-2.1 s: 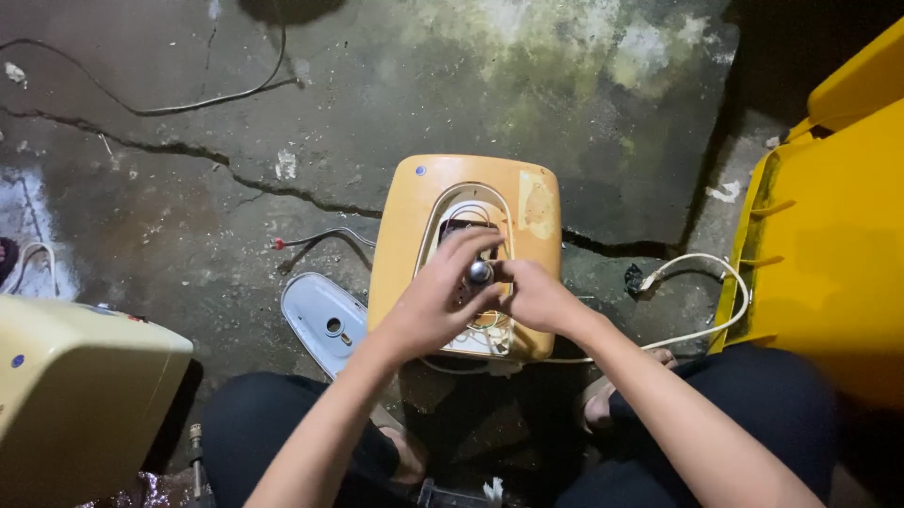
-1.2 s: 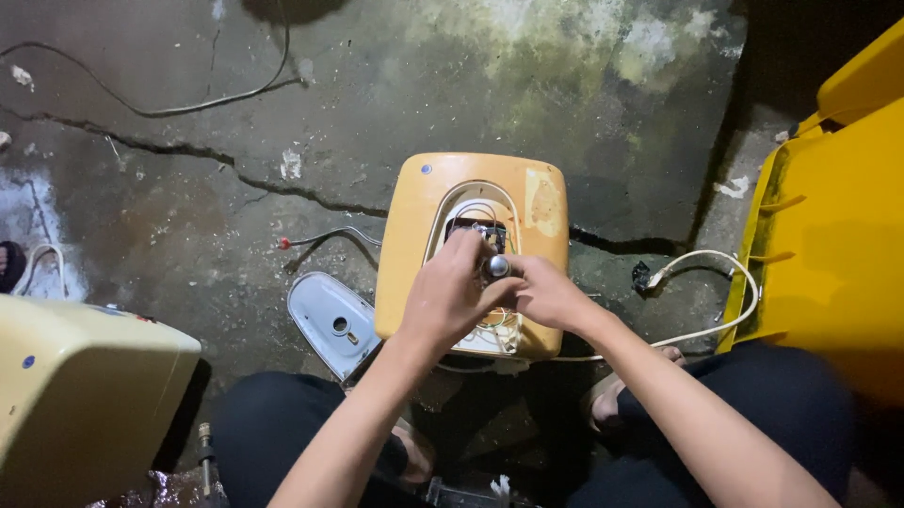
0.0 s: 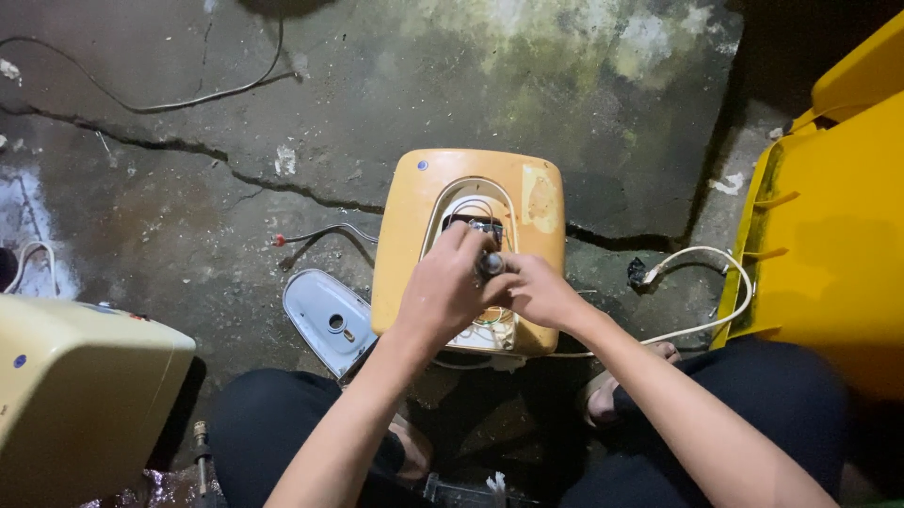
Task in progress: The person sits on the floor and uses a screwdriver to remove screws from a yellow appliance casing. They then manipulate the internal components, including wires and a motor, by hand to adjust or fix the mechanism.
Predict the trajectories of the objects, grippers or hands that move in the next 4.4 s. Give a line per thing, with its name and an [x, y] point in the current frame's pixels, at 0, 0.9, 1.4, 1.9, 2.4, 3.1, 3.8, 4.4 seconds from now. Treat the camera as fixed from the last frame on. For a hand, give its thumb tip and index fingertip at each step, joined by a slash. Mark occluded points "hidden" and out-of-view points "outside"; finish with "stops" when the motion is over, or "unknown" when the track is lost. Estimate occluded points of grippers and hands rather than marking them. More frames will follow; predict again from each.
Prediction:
grey and blue screwdriver: [492, 265] [494, 260] [489, 277] [493, 273] [493, 276] [508, 281] [508, 286] [494, 274]
left hand: [505, 280]/[493, 248] [511, 281]/[511, 244] [498, 297]/[522, 270] [508, 283]/[508, 250] [512, 293]/[500, 258] [512, 303]/[521, 265] [512, 308]/[520, 277] [509, 299]/[510, 244]
right hand: [490, 298]/[483, 289] [492, 296]/[485, 281] [520, 299]/[490, 290] [502, 304]/[506, 296] [513, 299]/[490, 291] [513, 308]/[491, 293] [496, 311]/[495, 300] [504, 307]/[492, 302]

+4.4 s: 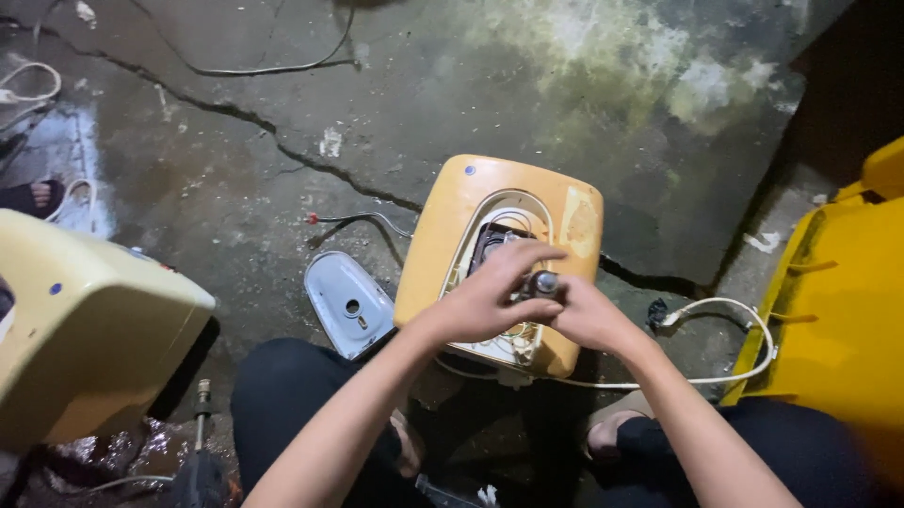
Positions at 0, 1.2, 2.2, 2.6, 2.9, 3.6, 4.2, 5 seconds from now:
grey and blue screwdriver: [538, 285] [551, 296] [571, 287] [627, 262] [633, 251] [576, 268] [563, 278] [554, 281]
left hand: [556, 311]/[565, 258] [528, 255]/[517, 233] [502, 321]/[504, 296] [514, 311]/[537, 288] [515, 285]/[537, 287] [454, 287]/[488, 303] [474, 332]/[481, 311] [329, 269]/[330, 285]
right hand: [538, 319]/[527, 312] [522, 320]/[523, 298] [542, 307]/[539, 283] [595, 277]/[586, 262] [609, 264]/[597, 252] [552, 279]/[543, 265] [536, 294]/[531, 282] [523, 291]/[525, 283]

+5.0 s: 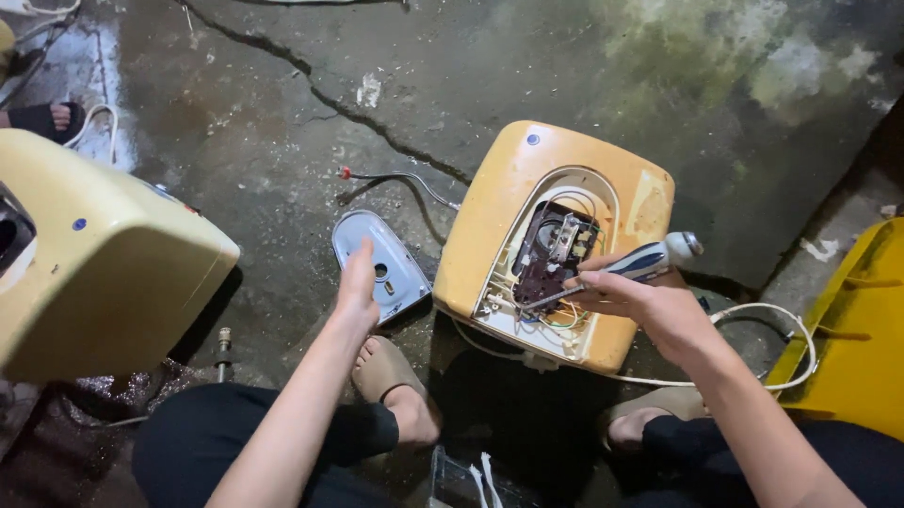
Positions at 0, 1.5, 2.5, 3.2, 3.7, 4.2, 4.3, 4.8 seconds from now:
grey and blue screwdriver: [619, 271] [522, 266] [565, 280] [555, 259] [557, 263] [565, 264] [570, 269] [573, 261]
left hand: [366, 229]/[362, 246] [524, 217]/[532, 213] [577, 284]/[596, 270] [575, 273]/[581, 235] [590, 283]/[588, 251] [587, 281]/[605, 247] [582, 285]/[601, 264] [600, 282]/[590, 247]
right hand: [585, 278]/[583, 269] [527, 290]/[524, 281] [550, 298]/[551, 281] [554, 283]/[548, 258] [552, 286]/[557, 284] [567, 298]/[560, 288] [562, 300]/[547, 288] [563, 300]/[560, 294]

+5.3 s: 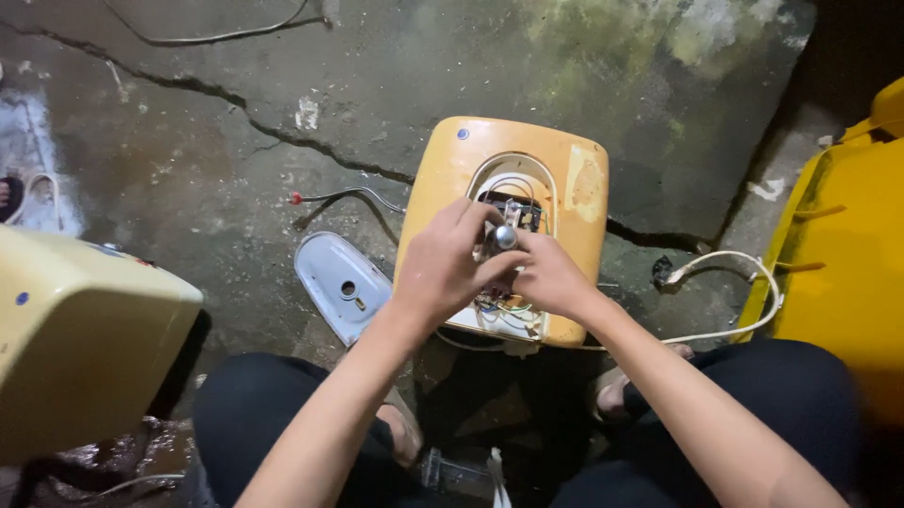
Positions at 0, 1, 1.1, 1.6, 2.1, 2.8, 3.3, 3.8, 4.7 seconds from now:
grey and blue screwdriver: [503, 240] [491, 250] [490, 247] [487, 247] [490, 255] [489, 258] [490, 246] [489, 256] [476, 245]
left hand: [523, 261]/[497, 221] [501, 265]/[512, 236] [509, 260]/[492, 227] [522, 277]/[508, 223] [505, 275]/[513, 252] [490, 283]/[510, 241] [497, 273]/[489, 219] [487, 289]/[500, 226] [499, 272]/[482, 225]
right hand: [503, 284]/[494, 272] [495, 288]/[484, 271] [508, 282]/[487, 275] [503, 289]/[488, 293] [510, 289]/[485, 271] [488, 288]/[488, 282] [481, 285]/[480, 275] [484, 290]/[486, 276] [492, 285]/[474, 264]

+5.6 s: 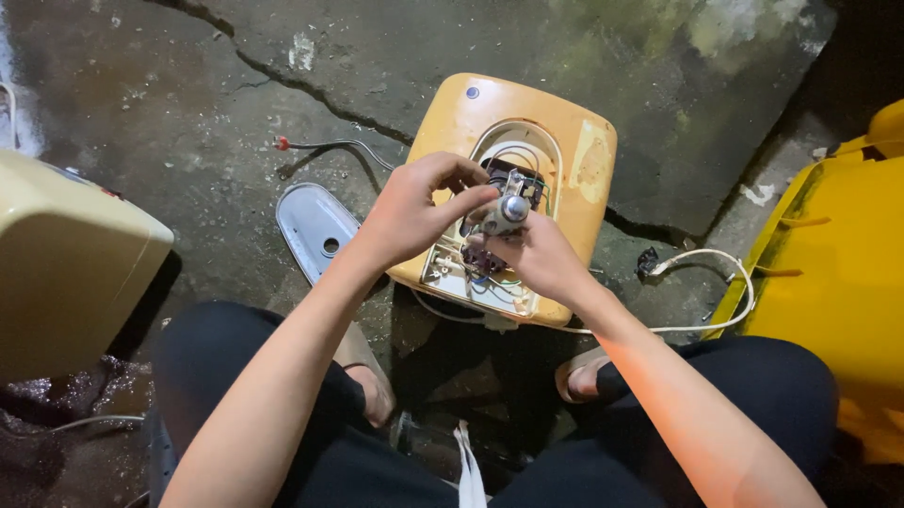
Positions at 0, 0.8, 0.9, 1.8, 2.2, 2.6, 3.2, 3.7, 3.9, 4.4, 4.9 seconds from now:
grey and blue screwdriver: [504, 216] [520, 209] [543, 201] [585, 187] [583, 190] [587, 187] [581, 193] [602, 189] stops
left hand: [494, 197]/[487, 181] [452, 259]/[454, 242] [450, 256]/[454, 245] [457, 251]/[458, 247] [461, 246]/[460, 247] [456, 246]/[458, 247] [468, 251]/[467, 250] [458, 251]/[464, 245] [450, 262]/[469, 244] [457, 251]/[470, 245] [457, 246]/[469, 247]
right hand: [481, 248]/[473, 230] [492, 233]/[488, 207] [511, 217]/[511, 194] [559, 191]/[563, 182] [557, 192]/[559, 182] [562, 190]/[566, 180] [556, 194]/[560, 184] [576, 190]/[581, 181] stops

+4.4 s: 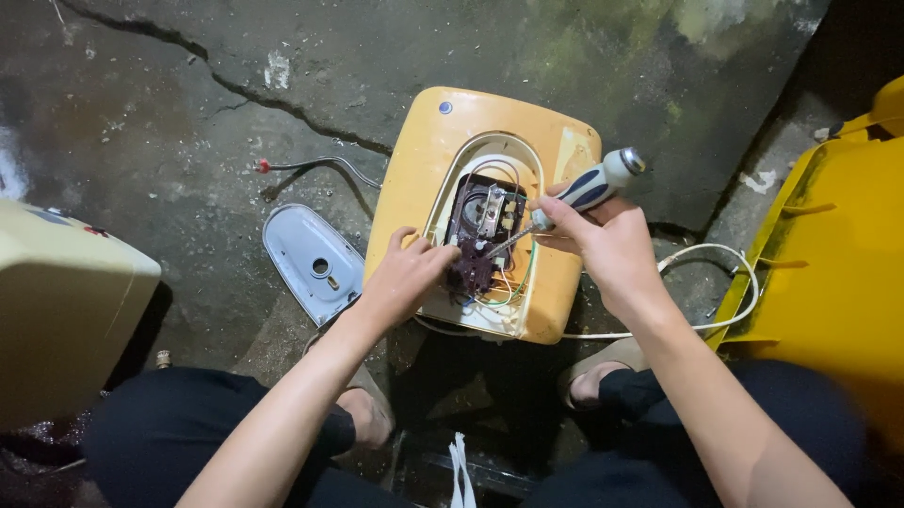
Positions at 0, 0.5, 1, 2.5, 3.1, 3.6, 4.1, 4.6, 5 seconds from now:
grey and blue screwdriver: [572, 200] [574, 203] [597, 186] [616, 226] [609, 240] [585, 252] [530, 276] stops
left hand: [437, 264]/[449, 258] [436, 260]/[448, 260] [441, 268]/[453, 258] [476, 302]/[487, 236] [471, 302]/[479, 239] [472, 298]/[478, 234] [464, 305]/[483, 241] [471, 303]/[442, 217] [460, 252]/[455, 231]
right hand: [543, 204]/[549, 192] [549, 203]/[556, 192] [571, 187]/[578, 177] [620, 205]/[605, 208] [605, 217]/[604, 221] [554, 213]/[564, 240] [496, 271]/[500, 269] [503, 264]/[504, 264] [507, 263]/[511, 274]

